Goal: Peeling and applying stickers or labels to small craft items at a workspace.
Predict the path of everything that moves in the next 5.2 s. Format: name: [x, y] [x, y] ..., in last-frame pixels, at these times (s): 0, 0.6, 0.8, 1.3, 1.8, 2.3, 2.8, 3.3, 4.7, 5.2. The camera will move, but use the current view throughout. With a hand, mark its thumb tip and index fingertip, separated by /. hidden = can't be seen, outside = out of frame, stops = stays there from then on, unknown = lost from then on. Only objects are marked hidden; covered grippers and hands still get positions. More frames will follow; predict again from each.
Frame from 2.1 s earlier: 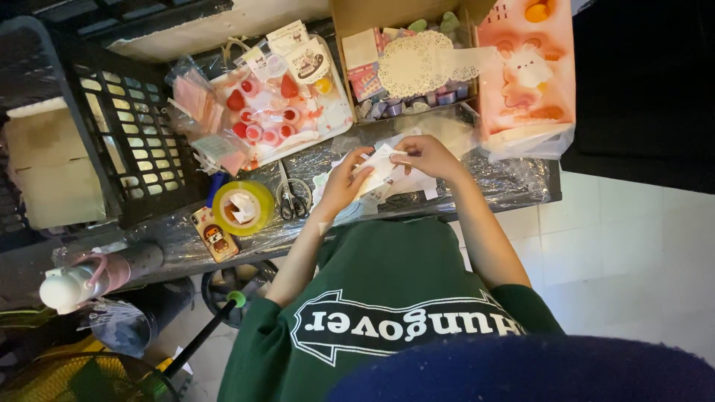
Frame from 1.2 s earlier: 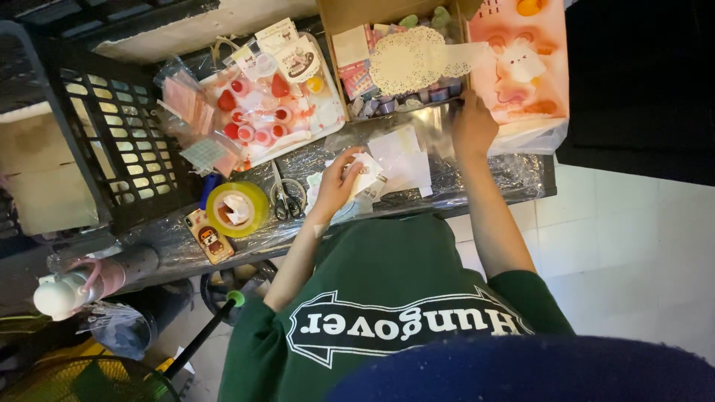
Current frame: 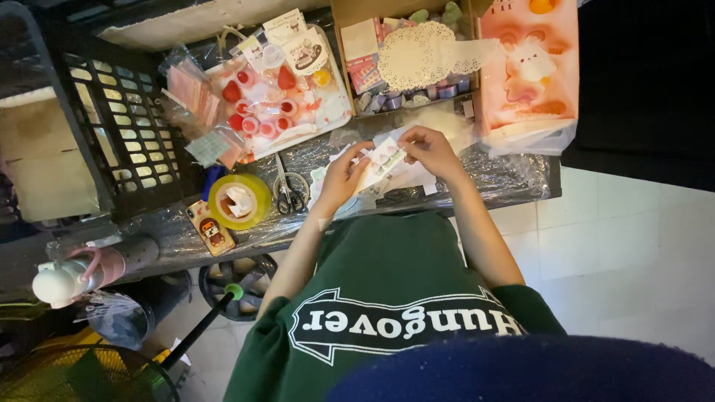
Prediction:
stack of small printed stickers: [377, 168] [370, 177] [363, 174] [384, 193] [379, 195] [374, 191] [360, 185] [369, 186] [340, 188] [342, 194]
rectangular sticker with pink and green pictures: [388, 156] [371, 173] [365, 170] hidden hidden hidden hidden hidden hidden hidden
small white label: [430, 188] [429, 187] [431, 185] [404, 173] [386, 169] [389, 170] [387, 169] [389, 168] hidden hidden
tiny pale sticker: [468, 108] [468, 108] [468, 108] [468, 108] [468, 108] [465, 117] [463, 125] [468, 140] [359, 167] [343, 176]
left hand: [368, 161]/[370, 146] [363, 166]/[364, 149] [354, 168]/[354, 152] [379, 183]/[382, 169] [375, 187]/[378, 174] [368, 182]/[371, 169] [352, 178]/[352, 165] [363, 178]/[364, 166] [332, 179]/[331, 166] [335, 184]/[334, 171]
right hand: [399, 149]/[399, 145] [421, 193]/[434, 171] [432, 185]/[439, 173] [412, 169]/[411, 171] [393, 187]/[390, 187] [455, 116]/[471, 96] [454, 121]/[466, 111] [459, 149]/[465, 138] [365, 163]/[363, 161] [356, 173]/[359, 168]

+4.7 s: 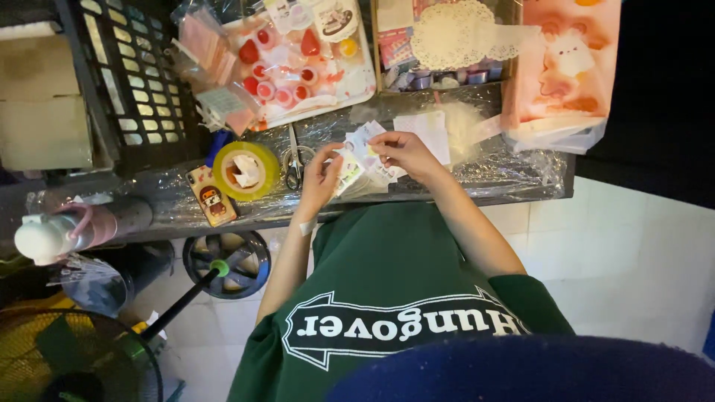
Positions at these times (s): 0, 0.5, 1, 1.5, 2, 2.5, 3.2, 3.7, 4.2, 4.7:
stack of small printed stickers: [347, 170] [351, 176] [344, 176] [309, 169] [309, 174] [322, 176] [353, 178] stops
tiny pale sticker: [371, 150] [355, 158] hidden hidden hidden hidden hidden hidden hidden hidden
square white sticker: hidden hidden hidden hidden hidden [391, 146] [378, 145] [374, 147] stops
loose pile of printed paper cutouts: [370, 138] [370, 138] [370, 138] [372, 138] [413, 121] [409, 117] stops
left hand: [340, 159]/[341, 146] [344, 165]/[345, 151] [337, 164]/[335, 149] [295, 162]/[293, 152] [294, 165]/[293, 157] [307, 168]/[308, 160] [345, 165]/[349, 156] stops
right hand: [377, 147]/[374, 145] [367, 156]/[370, 152] [362, 152]/[357, 160] [386, 175]/[378, 149] [402, 156]/[400, 138] [400, 154]/[404, 149] [388, 145]/[391, 132] [385, 144]/[388, 134] [377, 158]/[374, 143] [376, 153]/[379, 142]

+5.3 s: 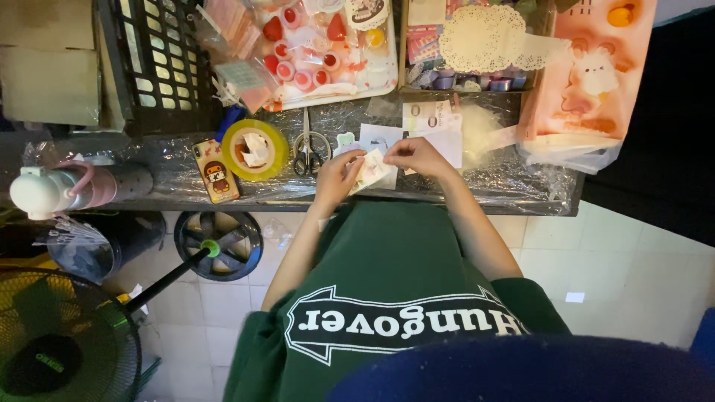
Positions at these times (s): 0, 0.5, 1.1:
right hand: [387, 159]/[387, 158] [401, 134]/[379, 161] [387, 147]/[387, 138]

